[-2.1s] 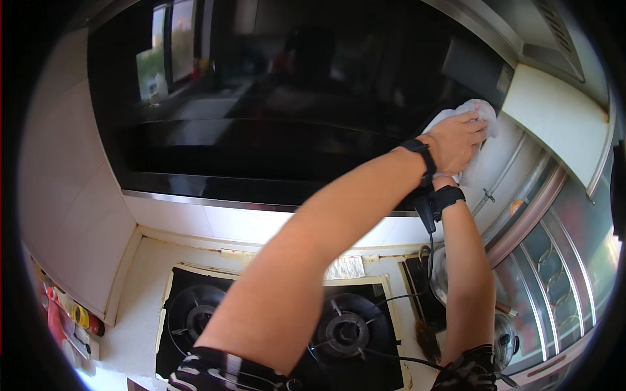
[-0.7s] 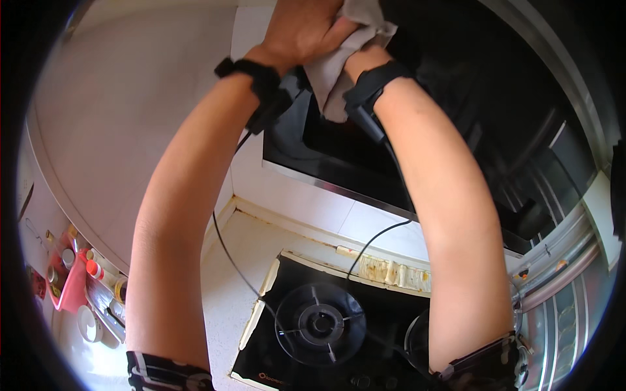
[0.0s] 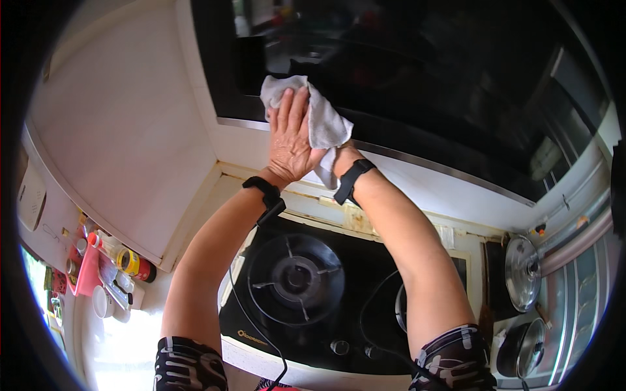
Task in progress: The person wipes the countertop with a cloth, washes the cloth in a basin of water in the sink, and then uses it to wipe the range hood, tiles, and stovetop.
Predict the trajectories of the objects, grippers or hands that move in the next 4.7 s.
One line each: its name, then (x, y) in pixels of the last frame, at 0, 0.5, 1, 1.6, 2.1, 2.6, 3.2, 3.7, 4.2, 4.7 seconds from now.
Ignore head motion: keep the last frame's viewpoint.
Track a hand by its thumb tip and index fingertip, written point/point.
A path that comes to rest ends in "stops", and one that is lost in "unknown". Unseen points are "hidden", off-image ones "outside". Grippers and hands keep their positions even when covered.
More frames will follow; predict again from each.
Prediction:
light grey cleaning cloth: (315, 117) (484, 170) (578, 160) (539, 192) (497, 201) (340, 134) (306, 189) (416, 259) (440, 293) (478, 249)
left hand: (331, 143)/(313, 98) (492, 211)/(498, 178) (584, 188)/(596, 170) (537, 218)/(550, 198) (492, 219)/(509, 197) (317, 162)/(336, 139) (284, 171)/(282, 157) (242, 285)/(237, 275) (237, 282)/(232, 277) (317, 321)/(303, 308)
right hand: (295, 130)/(286, 102) (466, 183)/(475, 158) (562, 155)/(576, 132) (520, 188)/(535, 174) (479, 200)/(491, 182) (340, 150)/(336, 131) (333, 166)/(326, 156) (459, 234)/(447, 222) (476, 277)/(468, 263) (512, 243)/(507, 230)

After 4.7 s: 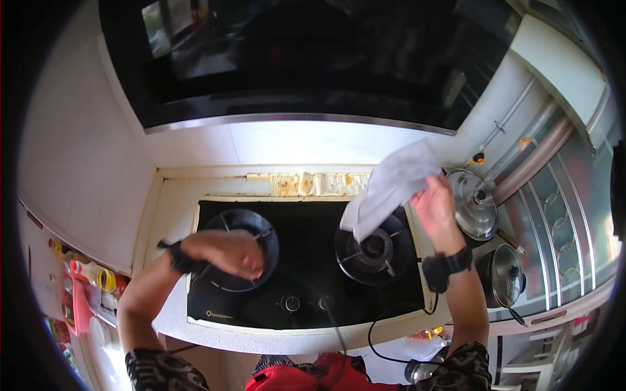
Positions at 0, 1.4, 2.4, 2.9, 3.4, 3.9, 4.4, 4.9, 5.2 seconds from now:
light grey cleaning cloth: (391, 184) (203, 65) (444, 89) (245, 54) (199, 131) (431, 160) (414, 139) (234, 138) (185, 153)
left hand: (256, 278)/(242, 269) (206, 310)/(206, 309) (235, 309)/(233, 310) (212, 311)/(212, 307) (207, 309)/(207, 305) (231, 310)/(230, 312) (230, 327)/(232, 321) (207, 328)/(210, 314) (198, 330)/(200, 317)
right hand: (427, 172)/(419, 161) (185, 71)/(179, 50) (432, 90)/(429, 84) (231, 59)/(219, 54) (227, 127)/(203, 112) (445, 154)/(446, 151) (407, 136)/(427, 134) (242, 134)/(258, 118) (202, 139)/(207, 132)

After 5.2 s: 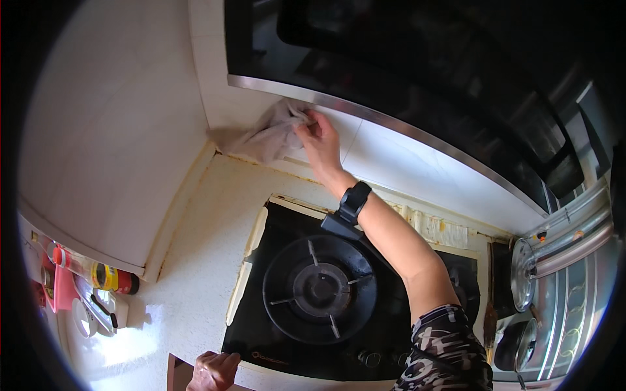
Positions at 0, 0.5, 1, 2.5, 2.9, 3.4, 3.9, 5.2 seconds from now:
light grey cleaning cloth: (266, 133) (428, 184) (512, 216) (465, 219) (374, 159) (218, 115) (387, 172) (222, 99)
left hand: (234, 368)/(240, 354) (272, 356)/(275, 355) (284, 363)/(286, 364) outside/(431, 385) outside/(234, 389) (188, 387)/(191, 377) (174, 384)/(183, 378) (176, 352)/(182, 345)
right hand: (301, 122)/(308, 113) (462, 170)/(461, 168) (496, 207)/(490, 205) (499, 201)/(488, 197) (393, 134)/(392, 143) (251, 96)/(251, 90) (395, 176)/(399, 164) (229, 102)/(226, 91)

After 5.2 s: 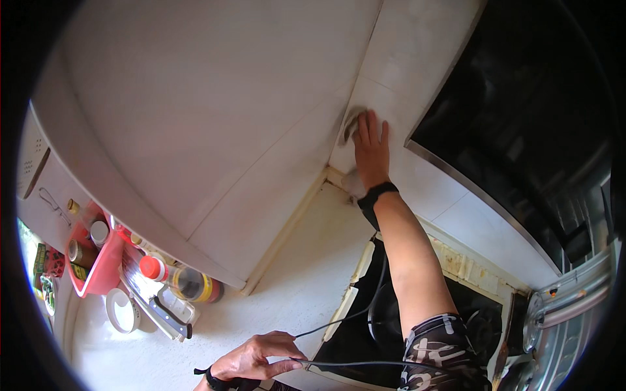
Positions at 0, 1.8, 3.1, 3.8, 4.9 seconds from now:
light grey cleaning cloth: (354, 137) hidden (313, 205) (307, 225) (350, 356)
left hand: (301, 368)/(305, 360) outside/(292, 381) (262, 345)/(266, 340) (250, 356)/(252, 352) (323, 358)/(328, 334)

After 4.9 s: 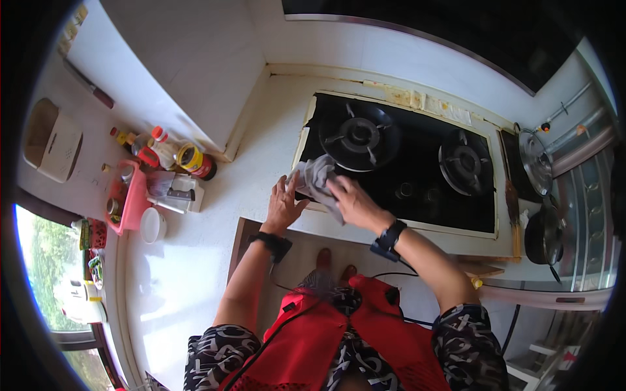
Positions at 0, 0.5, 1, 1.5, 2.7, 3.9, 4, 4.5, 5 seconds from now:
light grey cleaning cloth: (317, 182) (305, 140) (336, 104) (324, 107) (389, 173) (421, 137) (429, 136) (464, 139) (469, 134)
left hand: (306, 202)/(296, 170) (309, 158)/(309, 144) (335, 115)/(345, 106) (321, 114)/(324, 110) (387, 174)/(391, 171) (424, 131)/(418, 127) (433, 129)/(428, 127) (461, 135)/(462, 138) (470, 133)/(461, 136)
right hand: (336, 199)/(328, 177) (300, 179)/(310, 155) (313, 207)/(312, 189) (343, 214)/(341, 200) (456, 224)/(451, 220) (471, 204)/(466, 199) (474, 208)/(470, 202) (480, 236)/(477, 231) (478, 246)/(474, 241)

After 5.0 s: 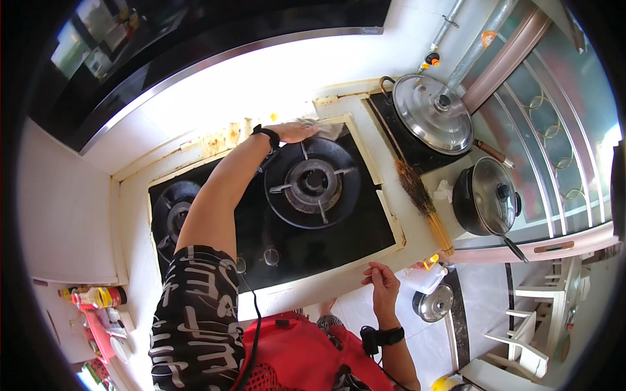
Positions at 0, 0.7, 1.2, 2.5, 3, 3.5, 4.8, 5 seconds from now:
light grey cleaning cloth: (323, 129) (265, 208) (333, 231) (350, 133) (359, 233) (390, 226) (285, 267) (336, 247)
left hand: (320, 130)/(317, 134) (278, 226)/(275, 220) (337, 248)/(343, 241) (315, 292)/(315, 276) (343, 299)/(349, 284) (274, 332)/(276, 321) (202, 350)/(202, 344) (204, 342)/(203, 335)
right hand: (375, 269)/(369, 264) (359, 271)/(352, 267) (370, 270)/(373, 252) (368, 155)/(354, 154) (373, 252)/(355, 251) (392, 247)/(381, 231) (298, 283)/(285, 268) (336, 261)/(321, 246)

